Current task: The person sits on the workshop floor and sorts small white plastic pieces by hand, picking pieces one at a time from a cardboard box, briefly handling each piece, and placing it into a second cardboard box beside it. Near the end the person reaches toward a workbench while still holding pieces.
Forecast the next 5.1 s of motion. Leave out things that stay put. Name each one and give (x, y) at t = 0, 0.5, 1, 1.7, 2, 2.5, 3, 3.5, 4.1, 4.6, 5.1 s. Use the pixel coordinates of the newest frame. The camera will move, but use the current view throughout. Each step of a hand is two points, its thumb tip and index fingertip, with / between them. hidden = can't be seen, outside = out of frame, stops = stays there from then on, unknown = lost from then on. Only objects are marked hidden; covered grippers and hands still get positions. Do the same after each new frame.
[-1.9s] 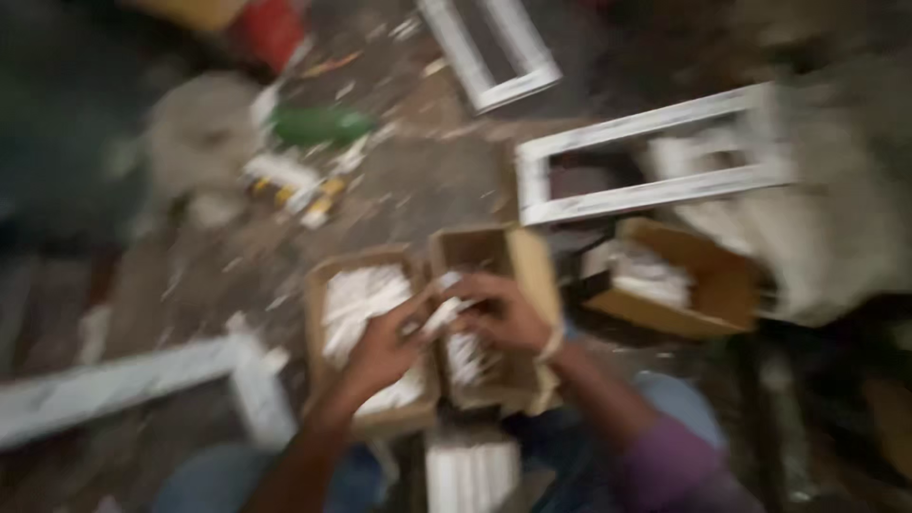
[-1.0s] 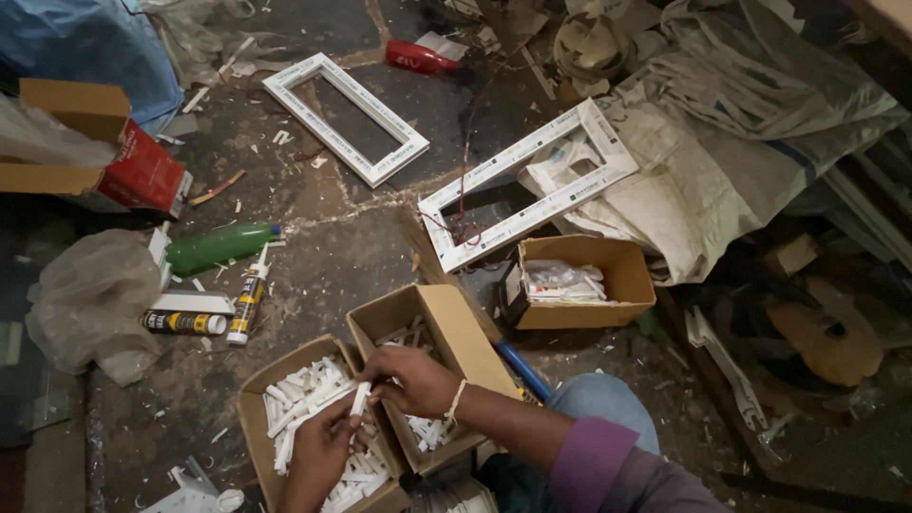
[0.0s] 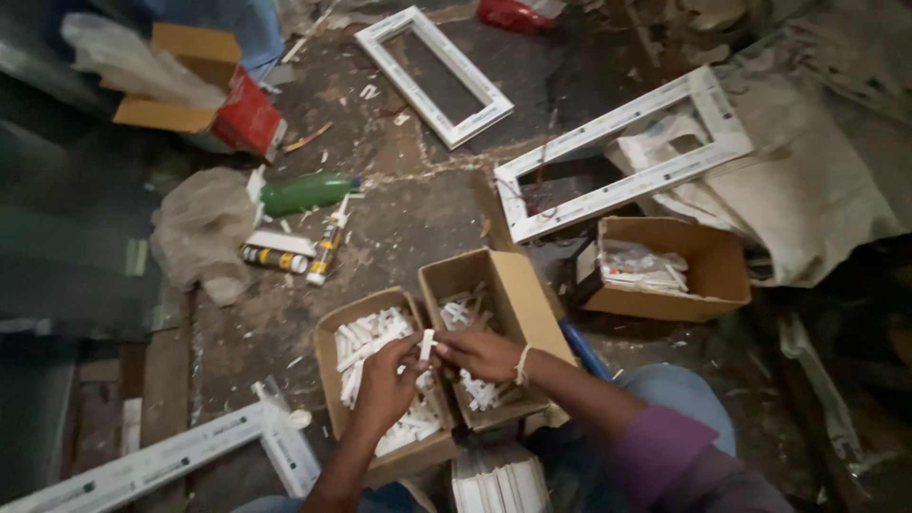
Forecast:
small white plastic piece: (426, 345) (478, 360) (473, 340) (464, 359) (462, 335) (440, 323) (473, 343) (490, 347) hidden hidden hidden
left hand: (423, 364)/(422, 332) (480, 363)/(477, 346) (466, 344)/(468, 329) (451, 362)/(464, 343) (453, 348)/(450, 322) (435, 337)/(431, 327) (461, 355)/(459, 341) (464, 339)/(463, 322) (445, 331)/(443, 324) (428, 367)/(435, 345) (437, 365)/(424, 355)
right hand: (439, 350)/(434, 357) (486, 358)/(497, 375) (496, 339)/(481, 340) (469, 353)/(461, 350) (478, 340)/(471, 345) (506, 297)/(510, 306) (504, 343)/(503, 321) (508, 351)/(507, 339) (523, 319)/(535, 294) (516, 332)/(514, 299) (504, 349)/(502, 321)

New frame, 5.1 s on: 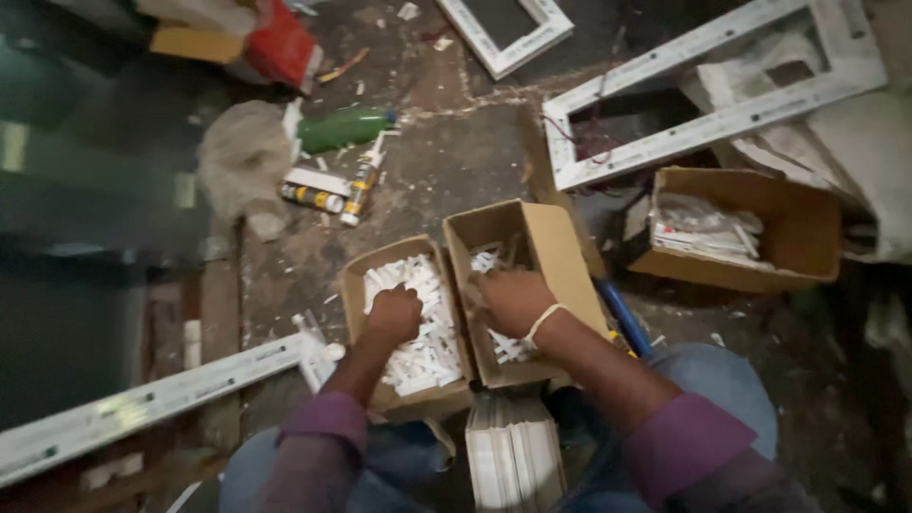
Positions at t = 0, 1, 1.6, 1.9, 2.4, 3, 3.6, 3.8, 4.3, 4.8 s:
small white plastic piece: hidden (436, 284) (442, 295) (446, 296) (373, 277) (454, 296) hidden hidden hidden hidden
small white plastic piece: hidden (407, 290) (417, 304) (420, 306) (341, 284) (402, 300) (434, 324) (438, 328) (442, 310) (439, 325)
left hand: (423, 322)/(411, 311) (427, 287)/(429, 284) (446, 302)/(437, 291) (446, 302)/(442, 289) (355, 262)/(360, 265) (432, 296)/(432, 282) (427, 288)/(450, 287) (439, 298)/(457, 282) (456, 315)/(464, 286) (448, 302)/(450, 302)
right hand: (473, 317)/(477, 286) (438, 307)/(443, 270) (450, 309)/(451, 296) (452, 312)/(449, 295) (480, 264)/(490, 258) (464, 314)/(466, 295) (452, 317)/(453, 300) (443, 318)/(444, 304) (455, 326)/(450, 305) (441, 317)/(442, 312)

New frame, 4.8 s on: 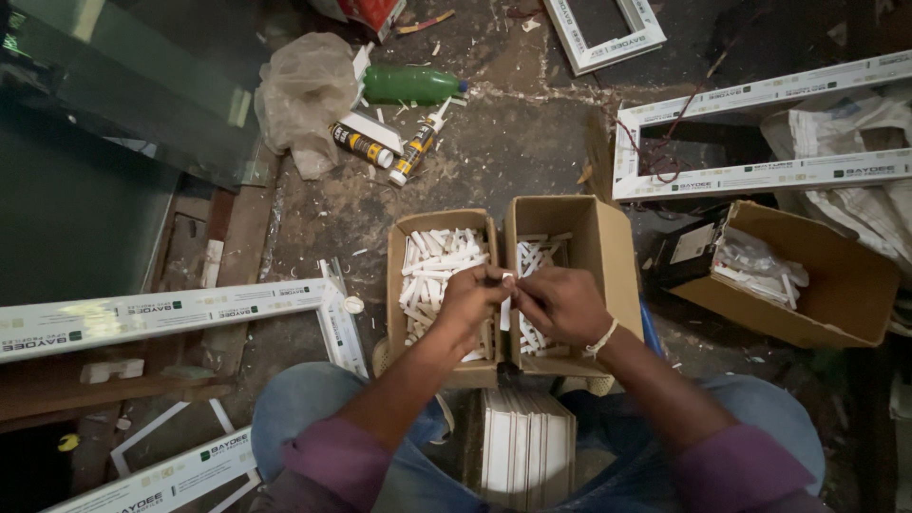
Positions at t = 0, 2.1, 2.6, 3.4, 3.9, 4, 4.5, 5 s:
small white plastic piece: hidden hidden hidden (523, 286) (528, 274) (524, 271) (498, 291) (509, 294)
small white plastic piece: hidden hidden hidden (482, 243) (477, 246) (477, 248) (478, 257) (488, 265)
left hand: (516, 283)/(517, 283) (463, 295)/(453, 282) (485, 312)/(460, 279) (514, 275)/(495, 231) (503, 258)/(499, 253) (506, 259)/(507, 249) (506, 271)/(501, 266) (512, 277)/(510, 278)
right hand: (518, 295)/(518, 291) (562, 295)/(571, 275) (545, 295)/(548, 269) (526, 291)/(528, 280) (536, 278)/(545, 234) (530, 276)/(538, 242) (510, 295)/(525, 282) (516, 304)/(516, 295)

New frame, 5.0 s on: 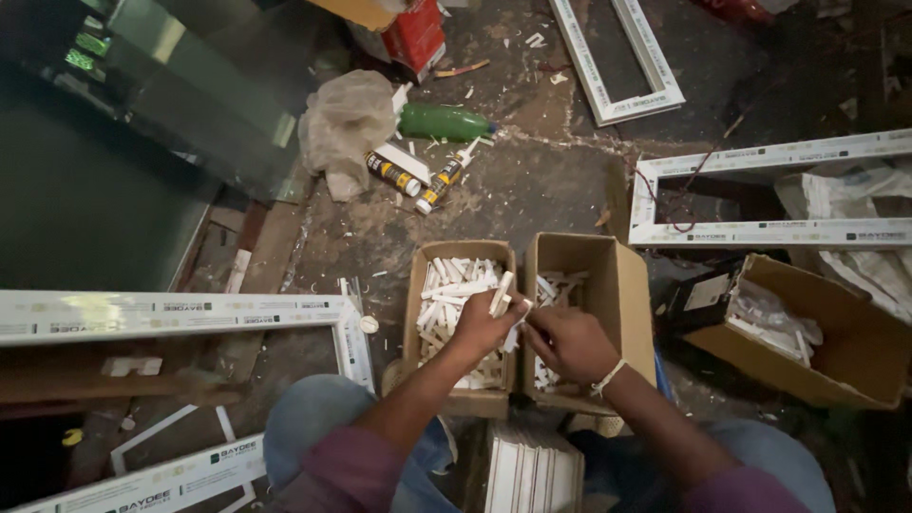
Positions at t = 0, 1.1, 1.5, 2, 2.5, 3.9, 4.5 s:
small white plastic piece: (519, 322) (536, 317) (530, 313) (536, 307) (519, 297) hidden hidden
small white plastic piece: (500, 294) (497, 298) (506, 307) (514, 298) (473, 273) (517, 294) (521, 293)
left hand: (522, 307)/(520, 308) (526, 305)/(534, 299) (526, 314)/(535, 299) (536, 314)/(533, 295) (499, 279)/(487, 276) (527, 296)/(546, 292) (535, 299)/(547, 288)
right hand: (526, 332)/(526, 323) (547, 318)/(529, 323) (538, 323)/(522, 323) (535, 321)/(544, 316) (637, 268)/(646, 265) (537, 325)/(549, 321) (547, 315)/(546, 311)

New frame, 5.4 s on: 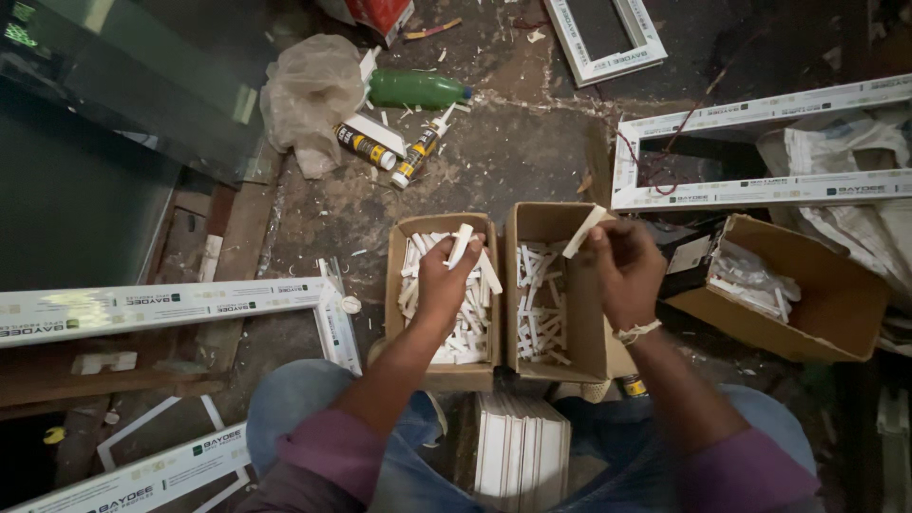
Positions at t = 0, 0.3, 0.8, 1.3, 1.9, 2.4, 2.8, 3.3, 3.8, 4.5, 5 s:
small white plastic piece: (459, 245) (483, 260) (486, 263) (517, 274) (463, 265) (515, 280) hidden hidden hidden hidden hidden
small white plastic piece: (489, 272) (504, 290) hidden hidden hidden hidden hidden hidden hidden hidden hidden
small white plastic piece: hidden hidden hidden hidden hidden hidden hidden (476, 303) (508, 289) (519, 281) (520, 283)
left hand: (477, 245)/(482, 241) (501, 264)/(502, 261) (477, 245)/(505, 256) (509, 277)/(510, 266) (449, 240)/(459, 244) (502, 275)/(507, 267) (460, 307)/(468, 295) (489, 303)/(482, 286) (505, 287)/(506, 275) (524, 281)/(528, 271) (514, 278)/(520, 268)
right hand: (593, 230)/(595, 230) (547, 277)/(556, 268) (546, 291)/(566, 283) (528, 283)/(529, 270) (541, 276)/(542, 276) (521, 301)/(529, 287) (561, 287)/(567, 266) (554, 286)/(553, 259) (528, 290)/(531, 274) (530, 289)/(527, 278) (530, 280)/(517, 272)

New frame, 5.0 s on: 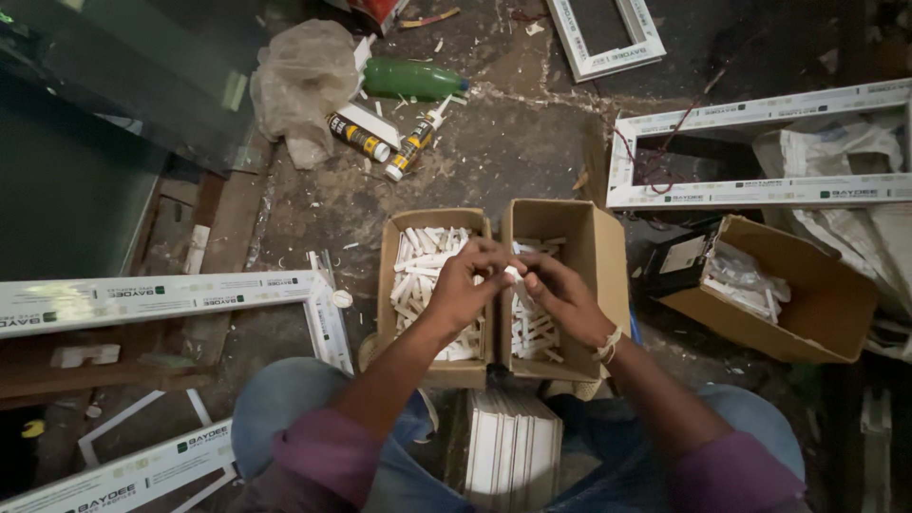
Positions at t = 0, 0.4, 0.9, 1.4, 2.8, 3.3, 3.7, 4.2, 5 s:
small white plastic piece: (517, 282) (513, 285) (534, 261) (526, 280) hidden hidden hidden hidden hidden
bunch of white plastic pieces: hidden hidden hidden hidden hidden hidden (475, 258) (466, 252) (530, 266)
left hand: (512, 277)/(518, 267) (512, 284)/(528, 275) (513, 280)/(529, 262) (521, 279)/(520, 262) (490, 271)/(454, 270) (490, 261)/(464, 248) (498, 260)/(480, 228) (481, 261)/(463, 229) (511, 292)/(524, 255)
right hand: (528, 279)/(515, 270) (526, 291)/(508, 298) (532, 272)/(524, 268) (538, 273)/(535, 280) (537, 262)/(550, 257) (534, 259)/(548, 257) (529, 261)/(549, 262) (533, 255)/(546, 252) (567, 246)/(558, 234)

